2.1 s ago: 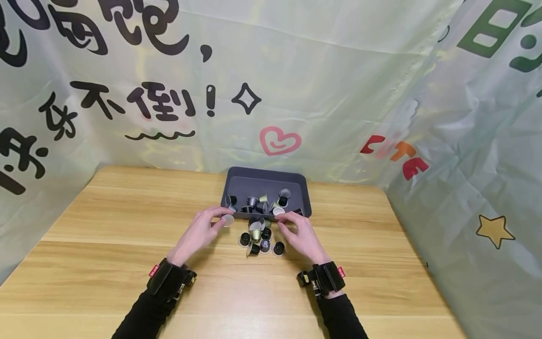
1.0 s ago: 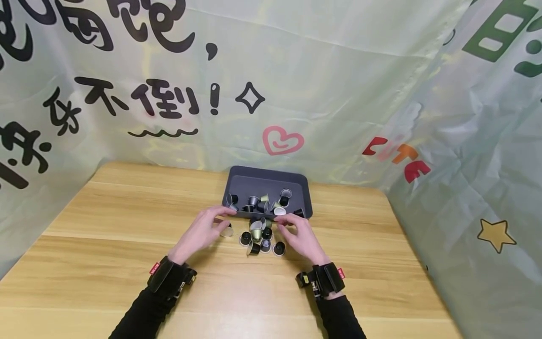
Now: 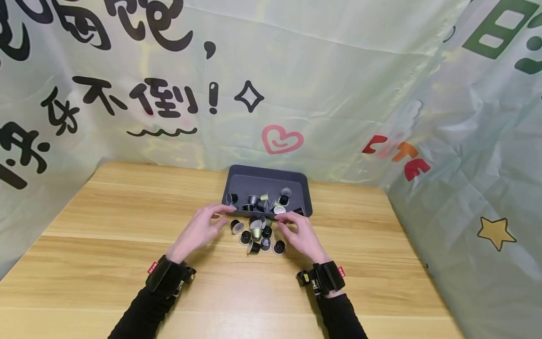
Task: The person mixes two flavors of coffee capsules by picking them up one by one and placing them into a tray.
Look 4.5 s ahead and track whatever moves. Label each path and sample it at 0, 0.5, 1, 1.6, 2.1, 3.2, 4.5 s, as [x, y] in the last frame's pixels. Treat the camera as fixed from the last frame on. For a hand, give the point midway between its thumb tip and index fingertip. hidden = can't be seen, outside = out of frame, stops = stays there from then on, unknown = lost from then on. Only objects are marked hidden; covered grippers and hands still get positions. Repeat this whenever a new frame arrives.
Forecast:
left hand: [234, 217] [231, 215] [226, 211] [220, 201] [215, 194] [205, 191] unknown
right hand: [282, 224] [283, 223] [289, 220] [299, 214] [306, 208] [312, 204] [316, 206]

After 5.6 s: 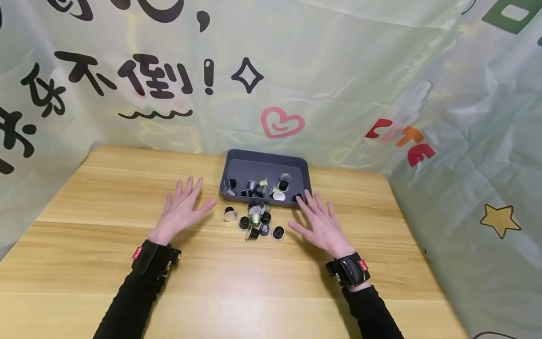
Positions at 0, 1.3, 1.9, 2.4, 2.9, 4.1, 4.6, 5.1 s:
black coffee capsule with silver lid: [229, 214] [229, 214] [229, 214] [229, 214] [229, 215] [232, 201] [234, 185] [241, 188]
black coffee capsule: [278, 233] [277, 236] [292, 189] stops
left hand: [211, 189] [222, 198] [224, 202] [229, 209] [239, 218] [240, 205] [241, 185] [235, 198]
right hand: [298, 211] [280, 239] [293, 190] [300, 180] [313, 189] [302, 200] [285, 216] [278, 224]

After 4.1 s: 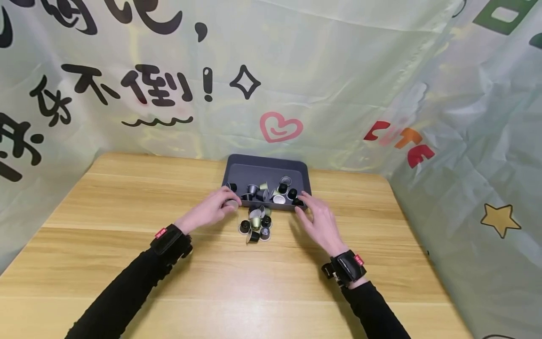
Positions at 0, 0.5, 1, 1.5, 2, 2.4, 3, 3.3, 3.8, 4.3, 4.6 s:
black coffee capsule with silver lid: [231, 204] [234, 189] [241, 192] stops
dark coffee capsule with shiny top: [265, 233] [265, 233] [265, 233] [265, 233] [265, 232] [267, 237] [269, 231] [276, 219] [293, 186] stops
left hand: [240, 209] [241, 189] [235, 202] [236, 212] [237, 211] [238, 211] [238, 212] [240, 218] [245, 227] stops
right hand: [301, 203] [284, 219] [278, 227] [271, 234] [268, 236] [267, 240] [270, 236] [278, 222] [295, 187] stops

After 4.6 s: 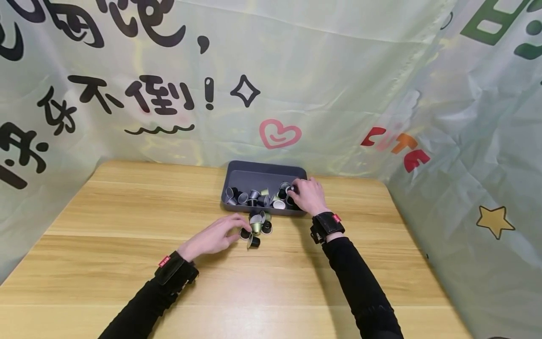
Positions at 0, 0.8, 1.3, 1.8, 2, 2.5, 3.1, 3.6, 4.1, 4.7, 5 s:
black coffee capsule: [245, 233] [245, 233] [245, 233] [243, 234] [240, 236] [234, 235] [234, 231] [237, 218] [237, 201] [251, 200] [251, 200]
left hand: [247, 235] [248, 235] [248, 235] [246, 235] [244, 236] [242, 238] [241, 235] [244, 222] [246, 203] [237, 200] [229, 204]
right hand: [295, 190] [298, 186] [302, 193] [304, 195] [305, 195] [307, 194] [317, 195] [316, 199] [313, 205] [304, 210] [292, 218]

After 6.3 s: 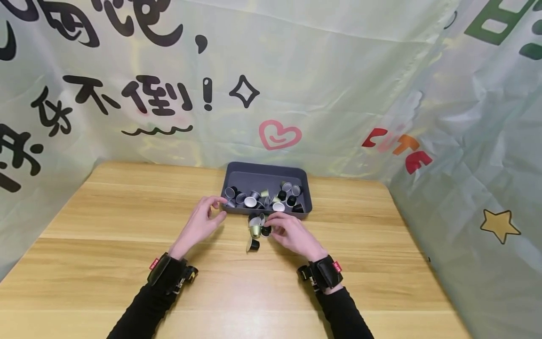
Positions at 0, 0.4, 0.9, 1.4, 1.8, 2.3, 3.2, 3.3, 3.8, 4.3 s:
black coffee capsule: [266, 231] [266, 231] [269, 233] [273, 236] [272, 235] [283, 211] [272, 178] stops
left hand: [229, 209] [228, 210] [228, 210] [228, 210] [228, 210] [228, 210] [228, 210] [228, 210] [252, 231] [260, 251]
right hand: [272, 232] [272, 233] [273, 236] [274, 241] [271, 239] [277, 213] [282, 193] [285, 196] [302, 198] [300, 198]

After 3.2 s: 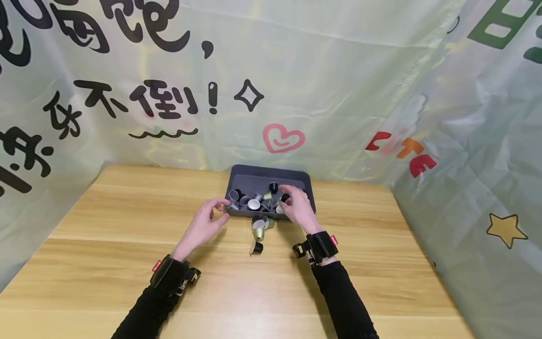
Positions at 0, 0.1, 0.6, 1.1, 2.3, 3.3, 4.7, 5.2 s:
black coffee capsule: [257, 248] [257, 248] [257, 248] [257, 248] [248, 256] [244, 250] [243, 210] [243, 200]
left hand: [232, 211] [232, 211] [255, 233] [264, 253] [254, 263] [252, 257] [253, 212] [252, 202]
right hand: [285, 195] [288, 199] [305, 201] [303, 200] [301, 201] stops

